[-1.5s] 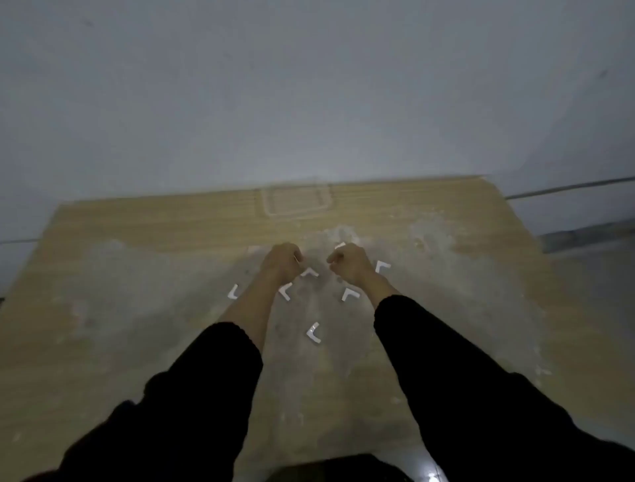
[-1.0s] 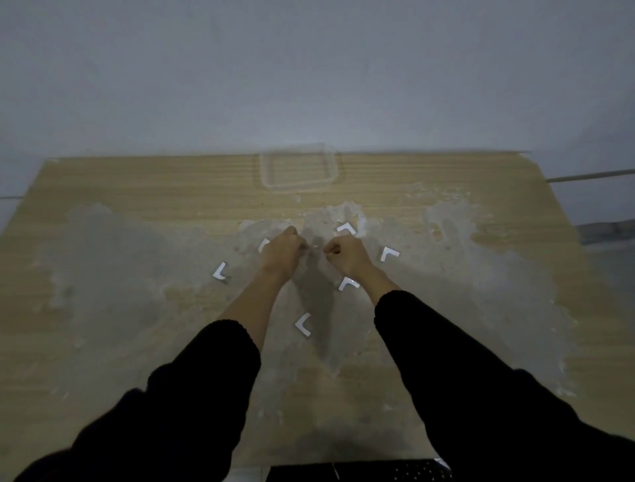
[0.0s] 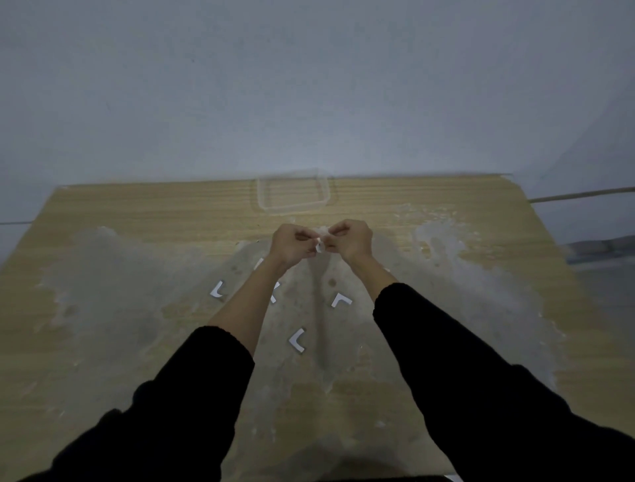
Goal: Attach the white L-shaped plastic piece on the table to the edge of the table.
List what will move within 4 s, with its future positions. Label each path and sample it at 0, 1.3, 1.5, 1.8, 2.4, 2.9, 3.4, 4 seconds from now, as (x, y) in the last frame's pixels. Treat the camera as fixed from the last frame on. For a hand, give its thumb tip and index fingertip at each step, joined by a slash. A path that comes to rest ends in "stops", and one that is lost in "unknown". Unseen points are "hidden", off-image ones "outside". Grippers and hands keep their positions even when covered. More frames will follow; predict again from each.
L-shaped plastic corner guard: (319, 241) (288, 255) (305, 257) (360, 240) (503, 207) (510, 192) (516, 180) (516, 184)
left hand: (316, 243)/(316, 241) (288, 253)/(283, 256) (310, 250)/(305, 252) (358, 231)/(354, 238) (502, 208)/(498, 203) (508, 191)/(506, 187) (510, 179)/(511, 177) (512, 179)/(513, 177)
right hand: (325, 243)/(329, 235) (310, 258)/(308, 253) (300, 268)/(309, 264) (364, 250)/(366, 252) (507, 211)/(505, 211) (543, 214)/(545, 217) (541, 208)/(527, 232) (546, 218)/(529, 241)

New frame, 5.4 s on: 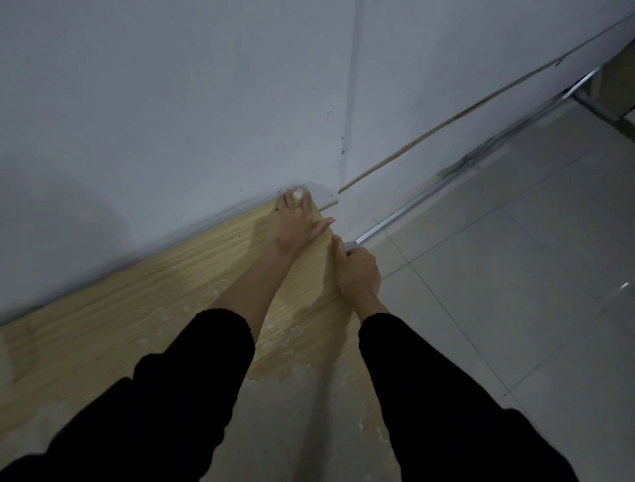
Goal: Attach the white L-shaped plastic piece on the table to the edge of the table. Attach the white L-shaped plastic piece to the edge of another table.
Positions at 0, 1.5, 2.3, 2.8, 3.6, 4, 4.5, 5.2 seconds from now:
left hand: (331, 210)/(304, 189) (152, 382)/(145, 363) outside outside outside outside outside outside
right hand: (340, 235)/(339, 267) (170, 372)/(189, 343) outside outside outside outside outside outside

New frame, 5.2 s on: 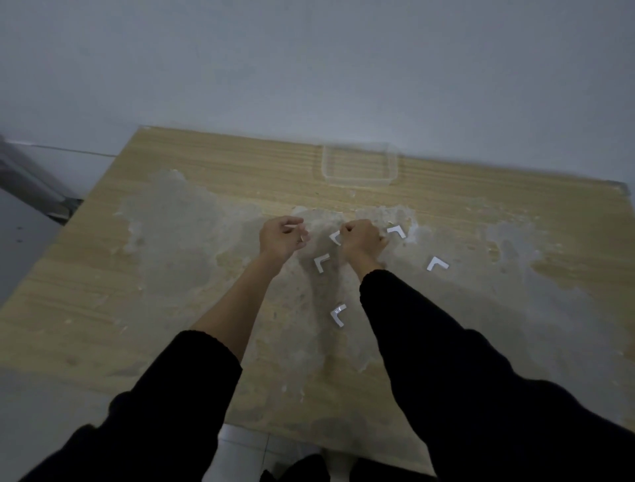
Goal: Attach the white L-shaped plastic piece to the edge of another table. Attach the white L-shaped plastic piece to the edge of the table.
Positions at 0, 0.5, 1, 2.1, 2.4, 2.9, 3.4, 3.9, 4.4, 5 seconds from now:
L-shaped plastic corner guard: (301, 230) (341, 232) (495, 310) outside outside outside outside outside outside outside
left hand: (303, 228)/(302, 224) (347, 245)/(336, 229) (499, 322)/(505, 302) outside outside outside outside outside (583, 374)/(574, 352) (417, 282)/(413, 260)
right hand: (351, 230)/(339, 237) (348, 230)/(343, 239) (500, 318)/(498, 317) outside outside outside outside outside (629, 398)/outside (440, 283)/(453, 272)

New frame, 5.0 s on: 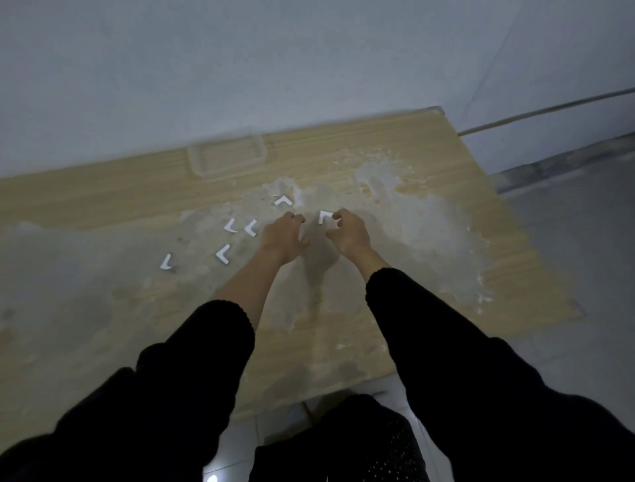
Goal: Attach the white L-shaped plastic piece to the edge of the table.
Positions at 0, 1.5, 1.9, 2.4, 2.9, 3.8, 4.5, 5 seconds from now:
L-shaped plastic corner guard: (324, 216) (315, 215) (311, 213) (282, 202) (271, 202) outside outside outside
left hand: (309, 236)/(301, 220) (318, 216)/(308, 215) (314, 217)/(310, 217) (287, 204)/(286, 202) (274, 200)/(275, 197) outside outside outside
right hand: (327, 230)/(336, 217) (324, 217)/(321, 214) (324, 210)/(317, 213) (333, 214)/(323, 217) (317, 203)/(317, 198) outside outside outside

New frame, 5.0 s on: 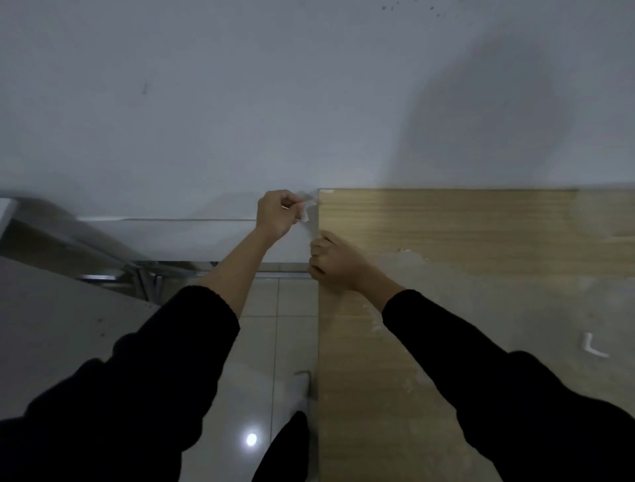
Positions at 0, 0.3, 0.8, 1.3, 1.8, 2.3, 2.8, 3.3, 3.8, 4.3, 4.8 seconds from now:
L-shaped plastic corner guard: (307, 208) (304, 208) (309, 202) (319, 197) (322, 197) (323, 196) (322, 197) (322, 195) stops
left hand: (300, 205)/(299, 206) (299, 204)/(298, 205) (304, 201)/(304, 199) (316, 194)/(312, 193) (316, 200)/(317, 198) (313, 198)/(325, 200) (318, 200)/(328, 198) (316, 202)/(321, 195) (320, 201)/(329, 195) (318, 197)/(327, 190) (340, 211)/(343, 205)
right hand: (309, 263)/(324, 277) (308, 270)/(322, 279) (307, 284)/(319, 290) (306, 279)/(317, 285) (305, 278)/(317, 286) (306, 279)/(319, 287) (304, 288)/(323, 272) (311, 276)/(323, 272) (306, 272)/(318, 269) (313, 282)/(325, 267) (392, 276)/(391, 275)

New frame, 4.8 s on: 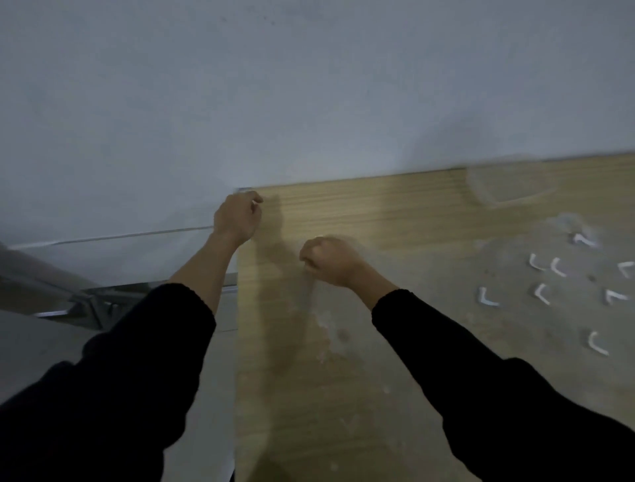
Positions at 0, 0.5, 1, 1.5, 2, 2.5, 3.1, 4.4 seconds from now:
L-shaped plastic corner guard: (485, 299) (485, 299) (495, 296) (519, 309) (540, 307) (517, 309) (487, 307) outside
white L-shaped backing strip: hidden hidden hidden hidden hidden (571, 326) (559, 337) (564, 435)
left hand: (253, 205)/(259, 200) (444, 276)/(438, 265) (506, 296)/(490, 294) (520, 307)/(516, 307) (539, 311)/(534, 305) (520, 305)/(515, 305) (487, 302)/(476, 299) outside
right hand: (306, 259)/(309, 259) (505, 284)/(495, 281) (539, 327)/(529, 321) (545, 328)/(533, 316) (543, 304)/(539, 298) (531, 313)/(529, 316) (540, 317)/(532, 305) outside

